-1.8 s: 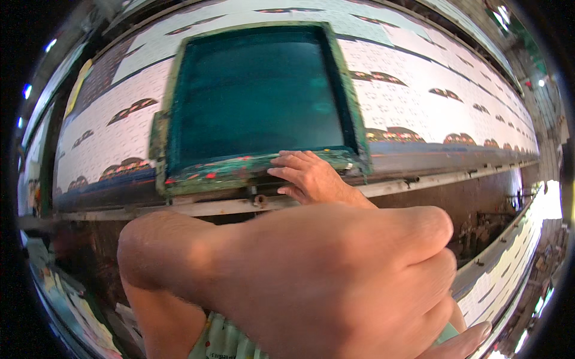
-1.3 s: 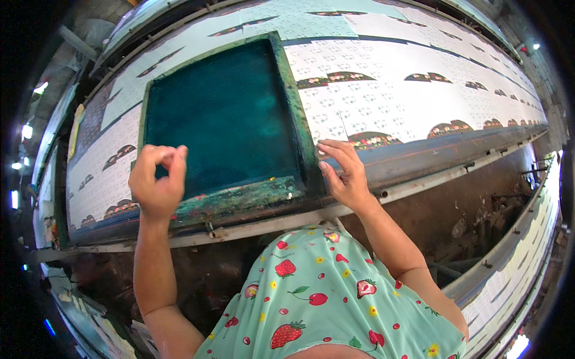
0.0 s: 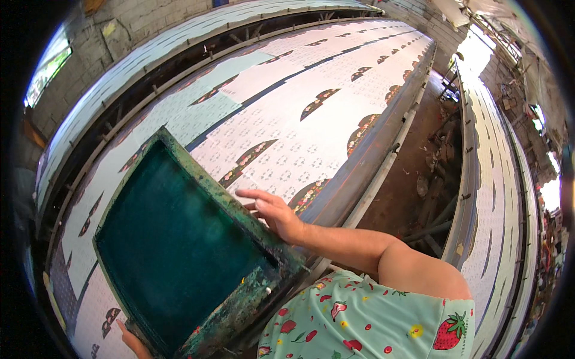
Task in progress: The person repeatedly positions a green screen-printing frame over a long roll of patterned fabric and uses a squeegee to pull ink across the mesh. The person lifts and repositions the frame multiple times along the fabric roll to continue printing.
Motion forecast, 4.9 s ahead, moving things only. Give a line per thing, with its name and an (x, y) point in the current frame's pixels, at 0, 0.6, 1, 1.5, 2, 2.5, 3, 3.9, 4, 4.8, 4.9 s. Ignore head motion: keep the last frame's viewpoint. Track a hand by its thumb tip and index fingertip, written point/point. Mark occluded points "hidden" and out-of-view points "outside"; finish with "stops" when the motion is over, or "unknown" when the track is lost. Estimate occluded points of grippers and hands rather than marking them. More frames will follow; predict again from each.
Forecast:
green screen-printing frame: (180, 242) (270, 150) (316, 123) (325, 117) (328, 123) stops
paint-stained wooden squeegee: (232, 310) (326, 191) (371, 151) (385, 140) (383, 145) (373, 137) (380, 150) (308, 95) (300, 91) (288, 81) (285, 78)
left hand: (116, 318)/(131, 323) (150, 226)/(172, 228) (240, 176)/(251, 178) (278, 162)/(283, 162) (278, 164)/(278, 168) (283, 155)/(282, 167) (287, 151)/(274, 162) (286, 164)/(274, 175) (287, 166)/(274, 177) stops
right hand: (257, 204)/(239, 194) (346, 95)/(329, 100) (379, 89)/(364, 92) (390, 89)/(377, 90) (398, 144)/(389, 137) (380, 134)/(371, 135) (390, 147)/(376, 144) (308, 99)/(299, 98) (300, 95)/(291, 94) (289, 83)/(280, 81) (287, 82)/(278, 80)

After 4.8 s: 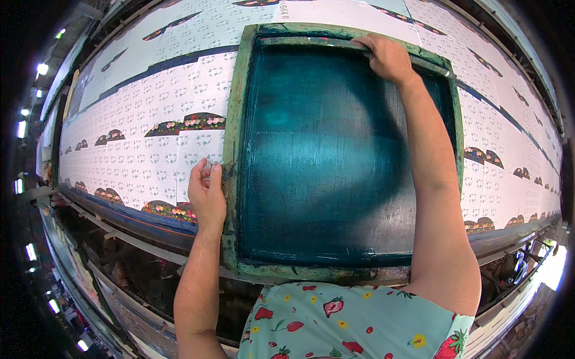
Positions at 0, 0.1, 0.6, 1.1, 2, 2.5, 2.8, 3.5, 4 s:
green screen-printing frame: (346, 148) (346, 148) (346, 148) (346, 148) (346, 148) (355, 152) (363, 152) (411, 161) (498, 179)
paint-stained wooden squeegee: (359, 47) (361, 39) (360, 85) (349, 221) (361, 278) (345, 245) (344, 249) (383, 251) (482, 240)
left hand: (215, 166)/(208, 160) (215, 165)/(208, 159) (214, 156)/(214, 155) (220, 146)/(222, 140) (199, 139)/(200, 140) (190, 147)/(189, 152) (193, 144)/(198, 157) (206, 131)/(226, 145) (433, 142)/(418, 152)
right hand: (368, 51)/(356, 39) (371, 48)/(359, 36) (370, 91)/(356, 77) (362, 226)/(350, 214) (392, 280)/(398, 265) (445, 227)/(454, 204) (456, 217)/(456, 199) (505, 225)/(494, 195) (536, 206)/(528, 192)

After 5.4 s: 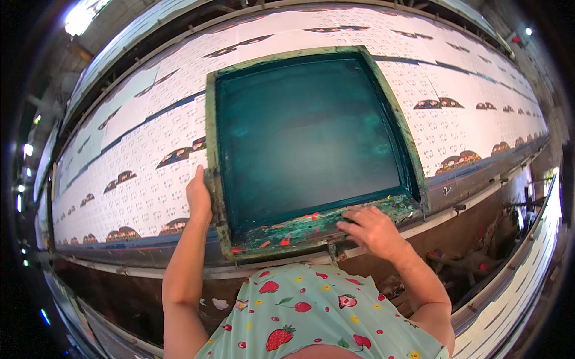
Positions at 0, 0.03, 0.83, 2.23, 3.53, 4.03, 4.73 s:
paint-stained wooden squeegee: (323, 227) (325, 226) (322, 217) (289, 54) (317, 166) (328, 214) (350, 220)
left hand: (200, 167)/(211, 175) (200, 167)/(211, 177) (214, 153)/(211, 155) (197, 174)/(195, 177) (204, 162)/(208, 162) (205, 158)/(210, 157) (186, 165)/(186, 173)
right hand: (354, 236)/(345, 224) (354, 236)/(343, 225) (346, 221)/(327, 210) (300, 60)/(287, 55) (330, 170)/(316, 162) (325, 230)/(325, 207) (414, 169)/(414, 150)

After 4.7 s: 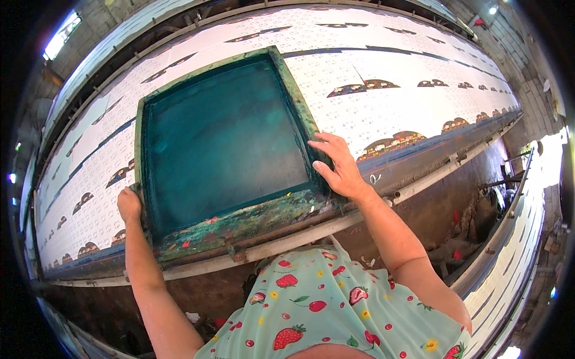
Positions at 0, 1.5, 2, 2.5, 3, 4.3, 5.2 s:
green screen-printing frame: (229, 148) (315, 101) (400, 96) (413, 97) (408, 99) (404, 104) (404, 104)
paint-stained wooden squeegee: (244, 224) (370, 165) (453, 138) (462, 136) (456, 139) (444, 148) (395, 56)
left hand: (126, 186)/(129, 193) (148, 132)/(170, 143) (310, 92)/(321, 108) (357, 99)/(362, 109) (357, 102)/(361, 110) (368, 100)/(351, 106) (363, 108)/(346, 113)
right hand: (314, 164)/(313, 144) (421, 87)/(403, 78) (460, 95)/(448, 90) (473, 101)/(460, 96) (462, 107)/(457, 101) (452, 148)/(445, 141) (394, 62)/(386, 55)

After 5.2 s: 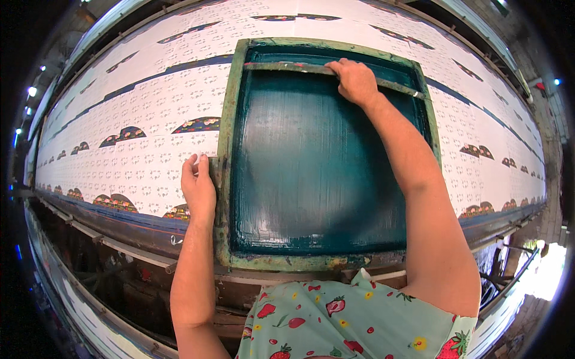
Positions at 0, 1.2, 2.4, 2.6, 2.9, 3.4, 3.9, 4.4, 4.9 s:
green screen-printing frame: (328, 151) (328, 151) (328, 151) (328, 151) (339, 152) (341, 157) (360, 150) (454, 159) (486, 169)
paint-stained wooden squeegee: (334, 71) (338, 84) (347, 259) (358, 262) (370, 255) (363, 254) (397, 257) (497, 235) (512, 224)
left hand: (203, 156)/(196, 154) (202, 155)/(206, 158) (200, 140)/(202, 139) (189, 141)/(190, 147) (187, 141)/(184, 151) (190, 144)/(195, 163) (184, 137)/(195, 157) (332, 105)/(331, 130) (457, 154)/(452, 168)
right hand: (343, 80)/(330, 67) (348, 88)/(335, 78) (345, 275)/(349, 253) (409, 253)/(416, 241) (438, 218)/(442, 197) (447, 202)/(442, 190) (480, 203)/(464, 175) (515, 186)/(505, 170) (522, 193)/(515, 184)

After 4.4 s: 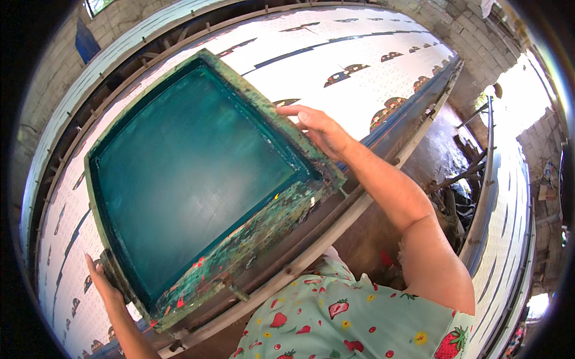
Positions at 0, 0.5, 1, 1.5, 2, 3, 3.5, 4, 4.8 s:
green screen-printing frame: (199, 181) (297, 121) (314, 111) (311, 118) stops
paint-stained wooden squeegee: (238, 253) (369, 152) (386, 140) (367, 161) (356, 152) (319, 109) (274, 61) (272, 55) (323, 101)
left hand: (88, 254)/(110, 255) (175, 189)/(201, 193) (213, 174)/(229, 176) (222, 172)/(232, 176) (232, 160)/(239, 169) (240, 160)/(229, 167) (235, 170)/(222, 180) (236, 176)/(223, 184) (231, 167)/(230, 170)
right hand: (299, 116)/(278, 113) (385, 87)/(368, 87) (403, 87)/(385, 86) (391, 151)/(384, 142) (368, 147)/(356, 147) (323, 112)/(309, 108) (272, 69)/(259, 66) (271, 59)/(259, 57) (320, 105)/(308, 105)

